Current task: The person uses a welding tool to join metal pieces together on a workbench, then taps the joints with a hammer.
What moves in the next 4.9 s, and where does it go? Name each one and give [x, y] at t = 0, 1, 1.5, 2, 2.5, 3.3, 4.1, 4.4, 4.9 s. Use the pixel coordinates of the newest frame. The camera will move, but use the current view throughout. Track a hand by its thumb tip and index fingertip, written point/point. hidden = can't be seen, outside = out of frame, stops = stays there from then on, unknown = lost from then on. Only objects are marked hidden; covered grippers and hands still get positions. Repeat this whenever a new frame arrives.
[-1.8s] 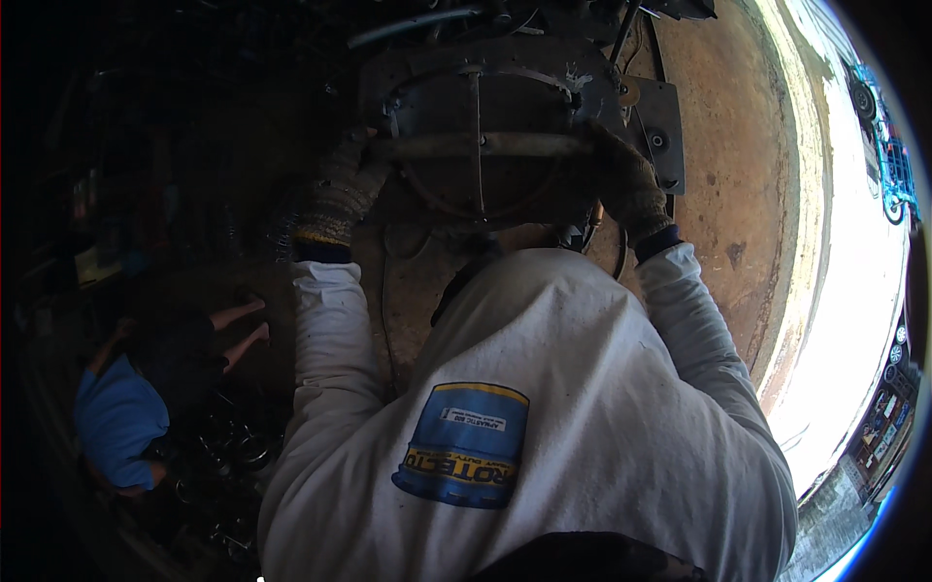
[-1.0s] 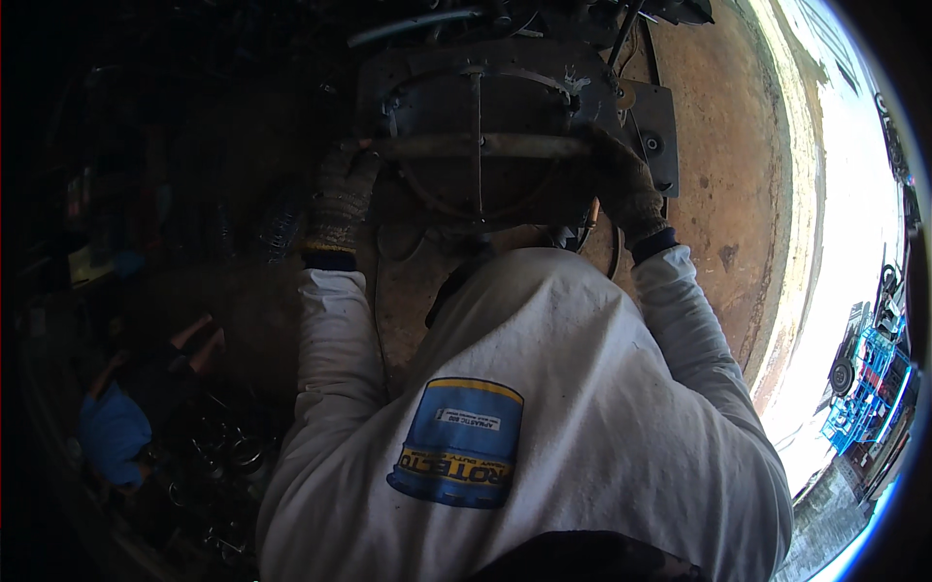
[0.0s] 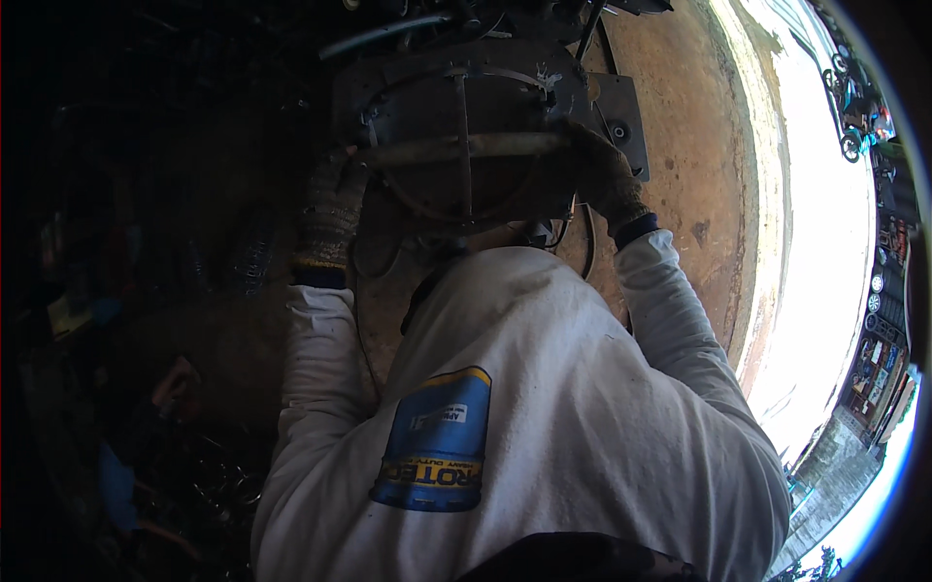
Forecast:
flat dark metal strip: hidden hidden hidden hidden hidden [500, 159] [475, 176] stops
left hand: [360, 166]/[353, 150] [363, 174]/[352, 149] [366, 180]/[347, 147] [366, 174]/[345, 152] [367, 171]/[348, 148] [400, 180]/[425, 160] [420, 225]/[414, 182] [424, 223]/[408, 172] [421, 211]/[397, 159]
right hand: [566, 154]/[562, 125] [554, 156]/[555, 121] [583, 135]/[581, 110] [500, 31]/[492, 12] [475, 19]/[464, 3] [564, 150]/[556, 111] [527, 217]/[513, 156] [538, 207]/[517, 159] [550, 187]/[539, 150]

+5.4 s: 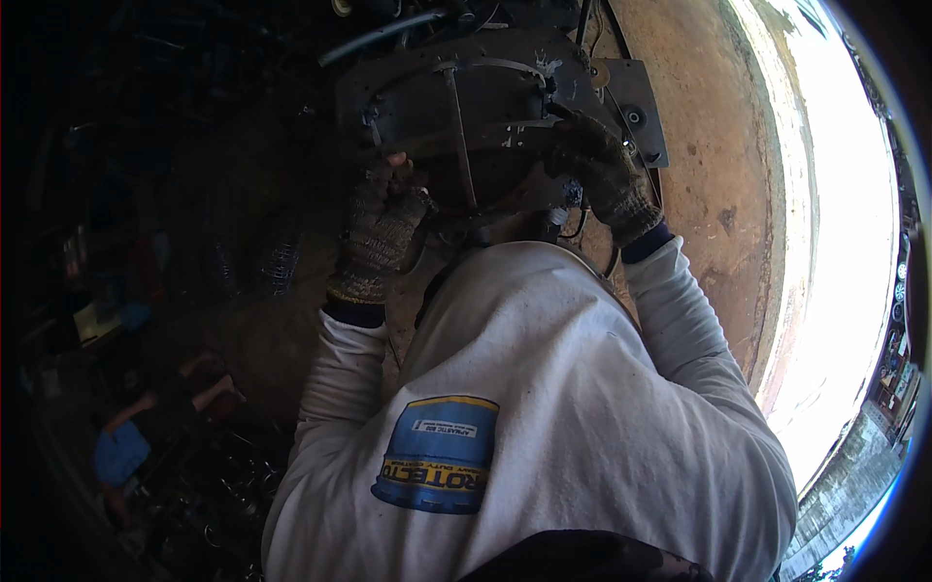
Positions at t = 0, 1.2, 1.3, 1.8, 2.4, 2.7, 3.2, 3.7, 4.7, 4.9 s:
flat dark metal strip: [492, 137] [459, 111] stops
left hand: [421, 196]/[406, 157] [408, 144]/[401, 119] [407, 145]/[396, 119] [402, 148]/[391, 123] [403, 147]/[394, 123] stops
right hand: [564, 153]/[556, 126] [512, 124]/[502, 86] [513, 124]/[500, 86] [519, 119]/[504, 90] [521, 117]/[510, 86] [520, 118]/[509, 85] [521, 120]/[508, 87] [522, 121]/[509, 87] [524, 114]/[507, 86] [528, 112]/[508, 86]

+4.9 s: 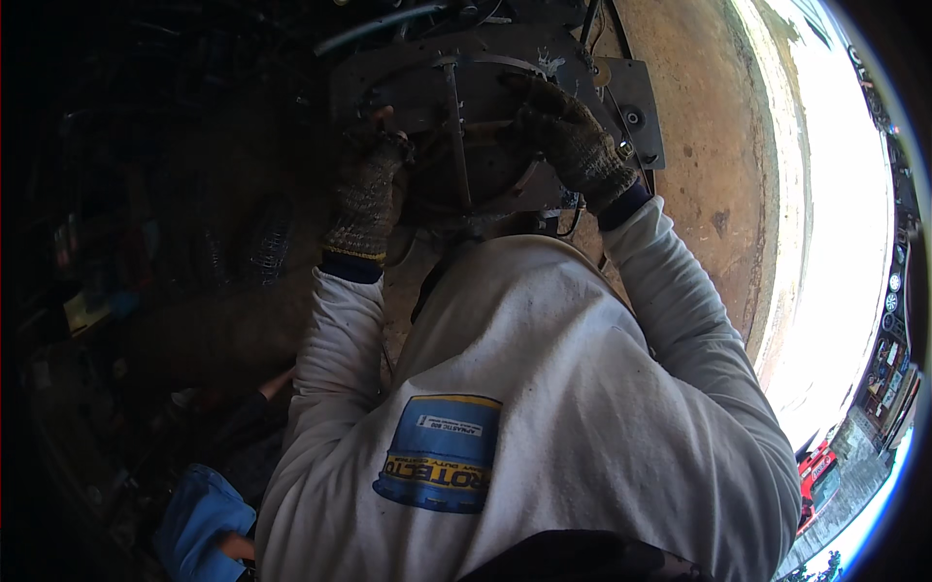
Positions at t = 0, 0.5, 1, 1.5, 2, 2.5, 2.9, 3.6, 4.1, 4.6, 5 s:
flat dark metal strip: [456, 109] [460, 120] [542, 147] [515, 107] [499, 168] [510, 163] [539, 123] [470, 112] [466, 110] stops
left hand: [400, 137]/[389, 113] [406, 137]/[403, 115] [398, 149]/[392, 122] [484, 188]/[476, 133] [428, 218]/[444, 175] [452, 203]/[468, 153] [398, 166]/[387, 121] [417, 138]/[411, 113] [412, 139]/[408, 114] [409, 135]/[403, 110] [403, 133]/[399, 115]
right hand: [527, 111]/[508, 83] [517, 127]/[503, 99] [565, 179]/[545, 158] [494, 165]/[479, 150] [588, 173]/[550, 127] [581, 162]/[557, 120] [610, 132]/[579, 114] [516, 112]/[502, 93] [513, 114]/[496, 85] stops

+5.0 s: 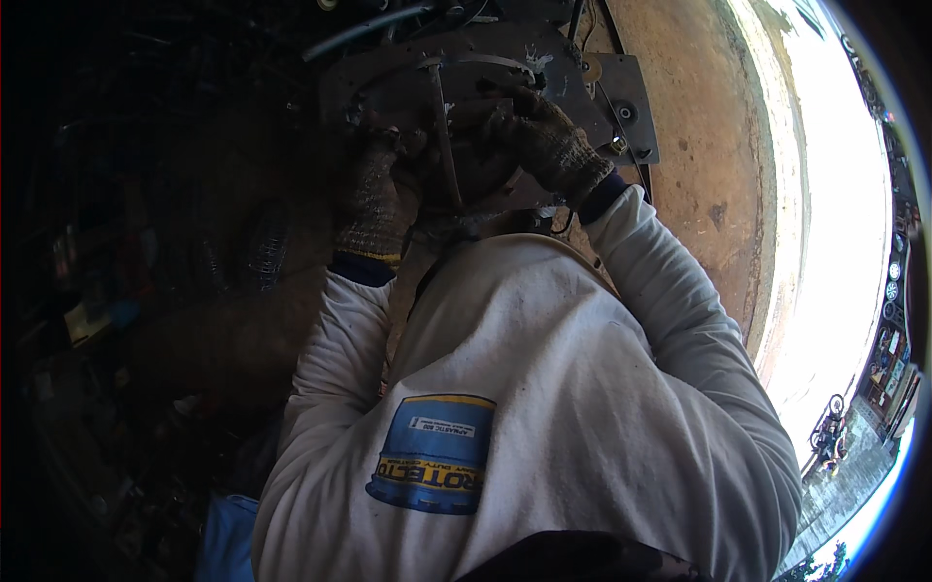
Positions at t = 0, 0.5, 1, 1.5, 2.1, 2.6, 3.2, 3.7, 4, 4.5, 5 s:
flat dark metal strip: [450, 115] [453, 116] [452, 116] [453, 113] [453, 113] [452, 113] [524, 129] [593, 158] [594, 161] [594, 178] [602, 243]
left hand: [392, 134]/[388, 117] [414, 140]/[415, 130] [402, 133]/[412, 125] [404, 130]/[411, 129] [409, 132]/[419, 129] [406, 132]/[421, 128] [409, 125]/[426, 128] [410, 130]/[421, 132] [406, 130]/[422, 130] [412, 125]/[423, 129] [413, 125]/[429, 126]
right hand: [498, 117]/[482, 88] [495, 115]/[478, 90] [497, 116]/[484, 89] [514, 110]/[500, 90] [511, 114]/[500, 92] [510, 111]/[497, 92] [599, 107]/[576, 100] [615, 137]/[600, 128] [614, 138]/[601, 129] [618, 146]/[611, 143] [603, 185]/[597, 188]

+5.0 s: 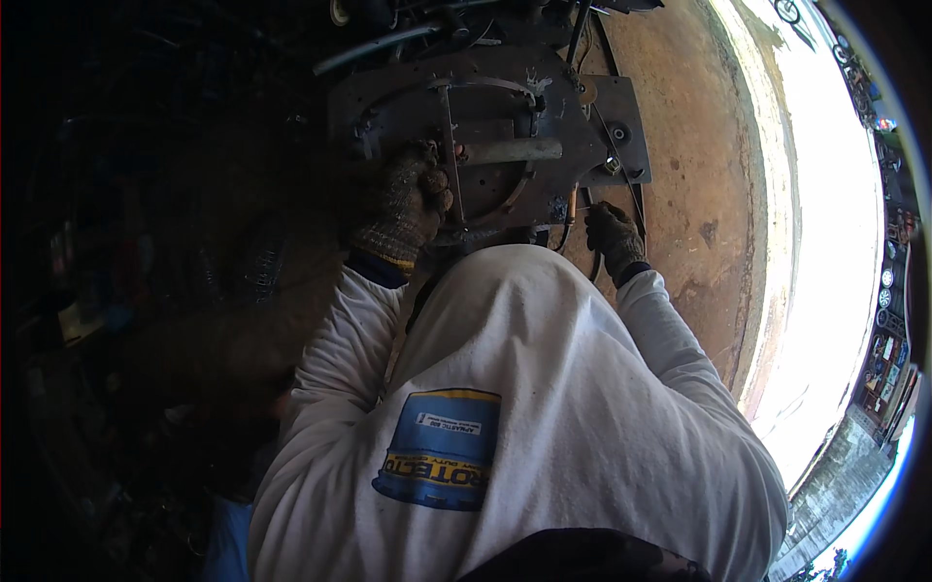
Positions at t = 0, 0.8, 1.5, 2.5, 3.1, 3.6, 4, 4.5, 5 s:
right hand: [597, 203]/[591, 206] [595, 234]/[592, 238] [599, 238]/[595, 242] [597, 243]/[593, 246] [588, 259]/[587, 264] [587, 272]/[585, 274] [586, 260]/[587, 259] [589, 269]/[585, 274] [583, 272]/[582, 278]

